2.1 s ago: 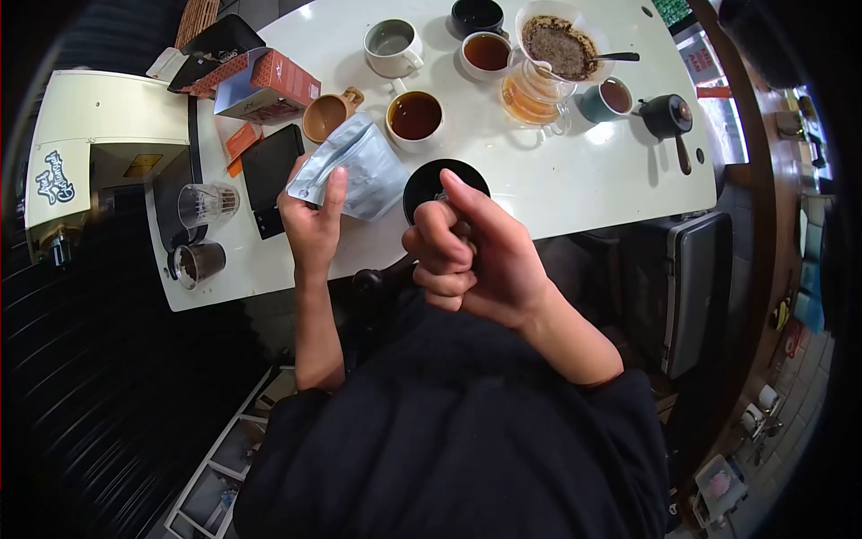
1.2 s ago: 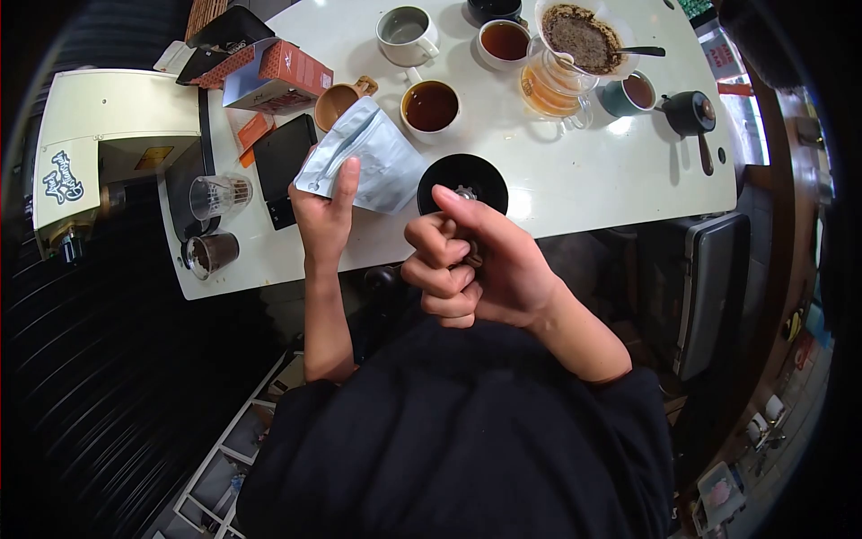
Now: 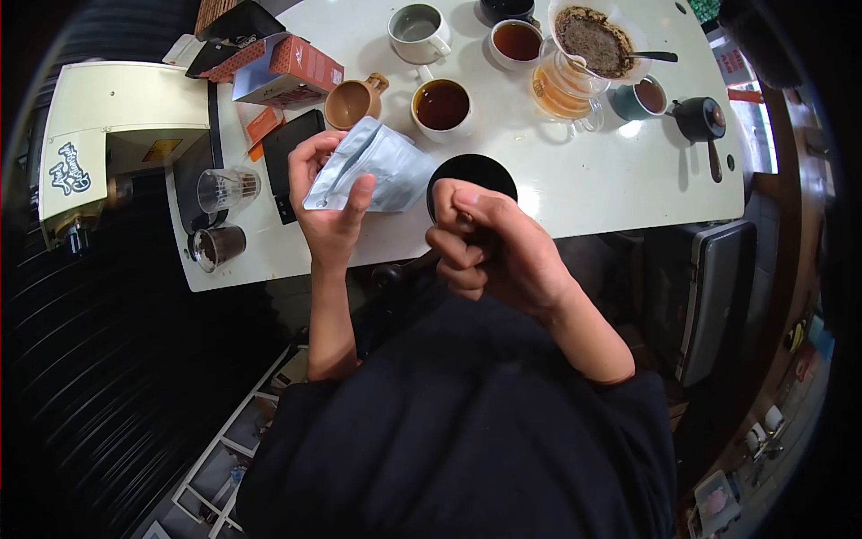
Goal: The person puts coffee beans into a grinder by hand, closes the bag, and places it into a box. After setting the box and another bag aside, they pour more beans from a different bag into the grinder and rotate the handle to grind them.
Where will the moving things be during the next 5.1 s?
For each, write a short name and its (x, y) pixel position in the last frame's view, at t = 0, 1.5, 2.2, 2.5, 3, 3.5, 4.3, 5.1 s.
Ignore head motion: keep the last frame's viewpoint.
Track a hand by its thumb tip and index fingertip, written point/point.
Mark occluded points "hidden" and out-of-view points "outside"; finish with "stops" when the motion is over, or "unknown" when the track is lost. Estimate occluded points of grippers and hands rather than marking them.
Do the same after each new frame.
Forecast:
handful of coffee beans: (485, 245) hidden (499, 243) (496, 245) hidden hidden (554, 207) (525, 202)
left hand: (375, 176)/(331, 141) (443, 231)/(435, 209) (451, 227)/(447, 222) (443, 222)/(446, 227) (446, 216)/(443, 215) (481, 211)/(481, 199) (452, 230)/(445, 209) (436, 234)/(429, 219)
right hand: (465, 187)/(474, 233) (460, 208)/(461, 257) (455, 231)/(480, 246) (451, 230)/(476, 249) (468, 221)/(477, 255) (570, 192)/(574, 233) (577, 160)/(553, 177) (544, 142)/(488, 159)

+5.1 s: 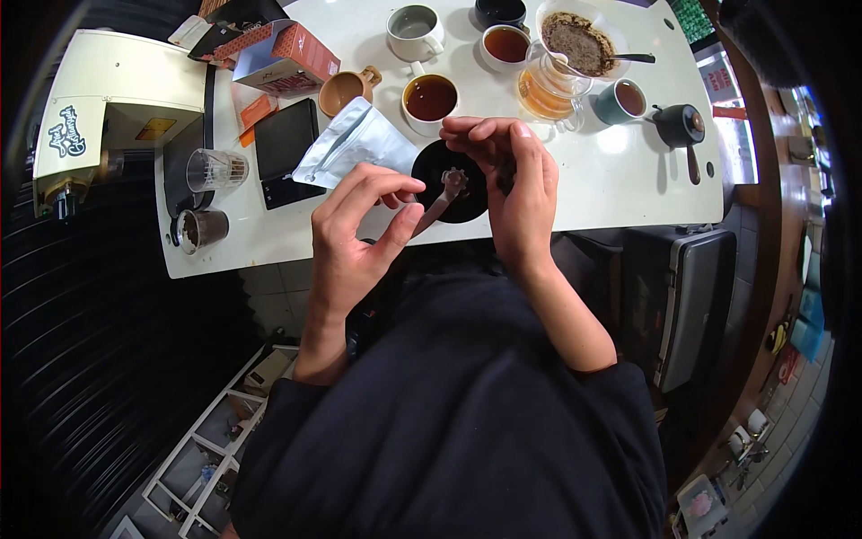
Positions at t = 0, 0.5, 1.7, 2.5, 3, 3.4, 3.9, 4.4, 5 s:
silver resealable coffee bag: (357, 146) (357, 146) (355, 160) (356, 164) (319, 186) (328, 227) (310, 220) (299, 238) (326, 143)
left hand: (420, 202)/(414, 187) (414, 206)/(405, 192) (344, 161)/(323, 145) (347, 151)/(334, 147) (333, 196)/(312, 184) (341, 204)/(316, 183) (304, 197)/(293, 193) (297, 215)/(279, 197) (363, 180)/(304, 143)
right hand: (524, 121)/(472, 135) (522, 128)/(467, 140) (494, 183)/(483, 123) (497, 179)/(481, 138) (375, 191)/(365, 165) (361, 200)/(353, 179) (334, 193)/(330, 170) (304, 212)/(301, 195) (341, 100)/(341, 60)

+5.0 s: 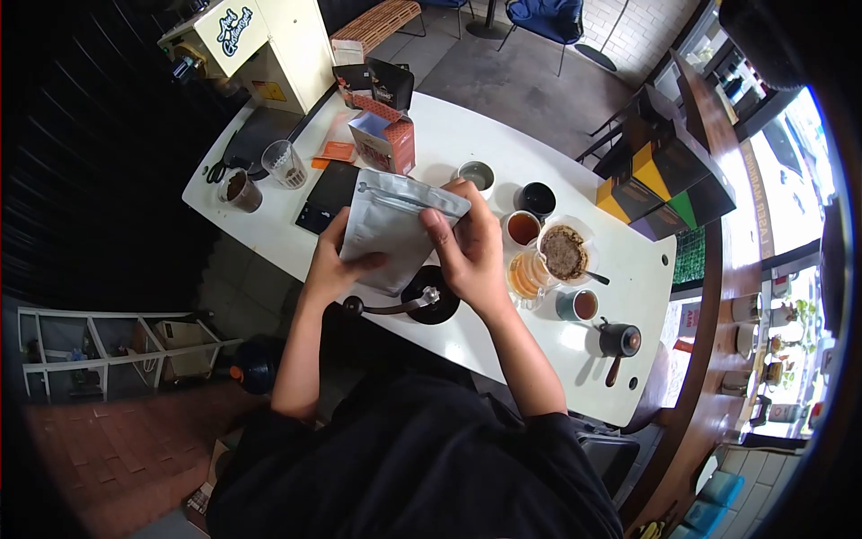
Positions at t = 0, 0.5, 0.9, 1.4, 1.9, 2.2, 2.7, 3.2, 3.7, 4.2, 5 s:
silver resealable coffee bag: (393, 232) (317, 189) (291, 178) (299, 193) (302, 195) (309, 198) (310, 191) (398, 160) (363, 114) (424, 110) (397, 149)
left hand: (390, 259)/(373, 216) (310, 201)/(313, 186) (276, 186)/(279, 156) (289, 171)/(300, 159) (286, 184)/(309, 157) (296, 193)/(310, 160) (299, 190)/(308, 142) (352, 132)/(348, 112) (353, 99)/(350, 93) (350, 142)/(347, 130) (368, 128)/(382, 103)
right hand: (416, 221)/(429, 202) (333, 226)/(330, 164) (300, 189)/(308, 146) (320, 182)/(303, 159) (338, 180)/(297, 169) (333, 178)/(326, 147) (304, 197)/(336, 164) (392, 154)/(422, 149) (362, 132)/(396, 109) (417, 122)/(464, 118) (393, 165)/(438, 144)

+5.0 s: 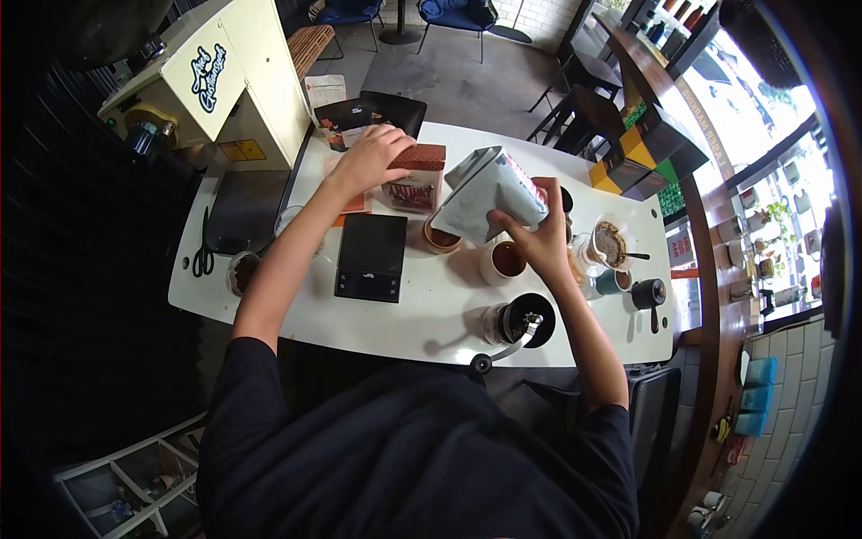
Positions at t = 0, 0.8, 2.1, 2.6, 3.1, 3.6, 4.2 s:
silver resealable coffee bag: (488, 197) (483, 202) (414, 168) (428, 169) (413, 184) (413, 181) (404, 181)
red patterned cardboard box: (412, 179) (408, 181) (403, 190) (391, 183) (398, 186) (397, 196) (399, 199)
left hand: (405, 173)/(417, 142) (389, 168)/(411, 137) (378, 194)/(382, 177) (386, 203)/(391, 177) (369, 180)/(375, 166) (396, 214)/(376, 159) (397, 208)/(383, 152)
right hand: (493, 215)/(527, 185) (488, 223)/(516, 190) (427, 180)/(441, 154) (439, 184)/(454, 157) (426, 203)/(427, 165) (424, 190)/(426, 160) (415, 211)/(412, 151)

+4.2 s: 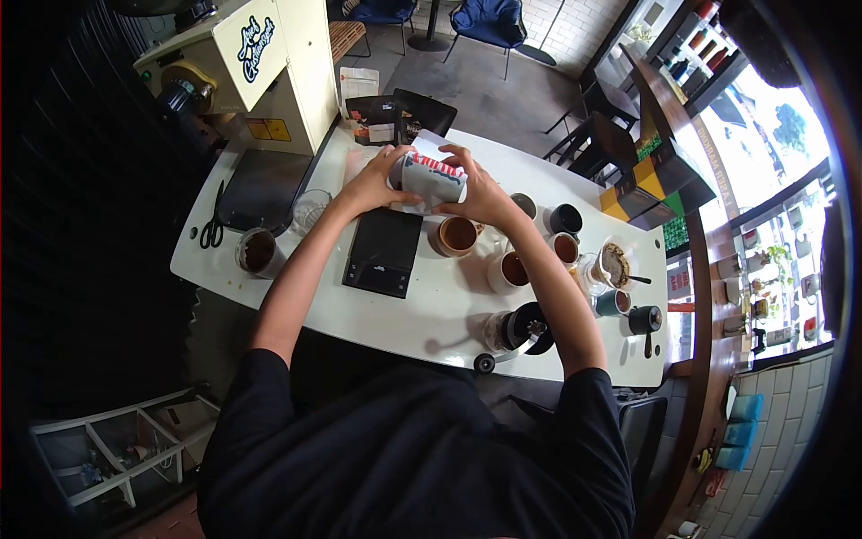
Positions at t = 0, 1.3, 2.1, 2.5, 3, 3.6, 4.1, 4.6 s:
red patterned cardboard box: (422, 197) (435, 194) (435, 194) (442, 195) (440, 191) (446, 188) (450, 192) (451, 194)
left hand: (419, 204)/(412, 150) (407, 166)/(410, 148) (404, 170)/(421, 155) (412, 162)/(423, 150) (423, 173)/(414, 138) (443, 184)/(437, 174) (445, 189)/(437, 177) (449, 190)/(437, 178)
right hand: (437, 209)/(443, 151) (460, 194)/(459, 168) (455, 200)/(452, 166) (455, 189)/(450, 169) (466, 182)/(457, 178) (461, 178)/(468, 173) (469, 189)/(465, 175) (474, 186)/(478, 177)

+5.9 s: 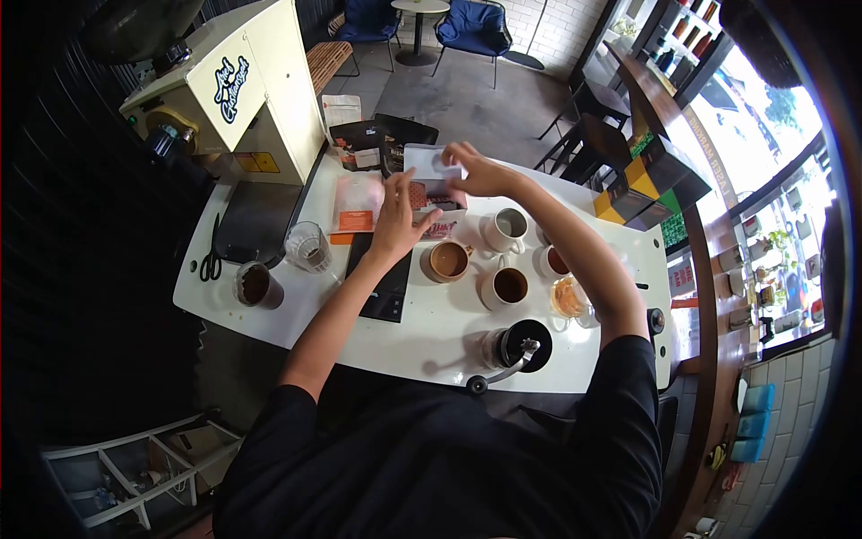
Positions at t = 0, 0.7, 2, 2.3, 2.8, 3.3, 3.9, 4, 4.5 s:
red patterned cardboard box: (439, 210) (430, 207) (428, 208) (429, 207) (434, 207) (429, 207) (428, 202) (427, 199) (321, 144)
left hand: (440, 212)/(417, 173) (433, 215)/(402, 177) (414, 193)/(405, 176) (413, 191)/(400, 174) (413, 197)/(406, 191) (410, 200)/(405, 196) (423, 211)/(422, 170) (420, 207)/(419, 169) (318, 159)/(300, 125)
right hand: (445, 181)/(445, 161) (447, 192)/(444, 183) (447, 205)/(438, 192) (456, 202)/(452, 189) (466, 195)/(466, 186) (461, 204)/(459, 196) (467, 209)/(462, 201) (470, 206)/(464, 198) (432, 142)/(443, 117)

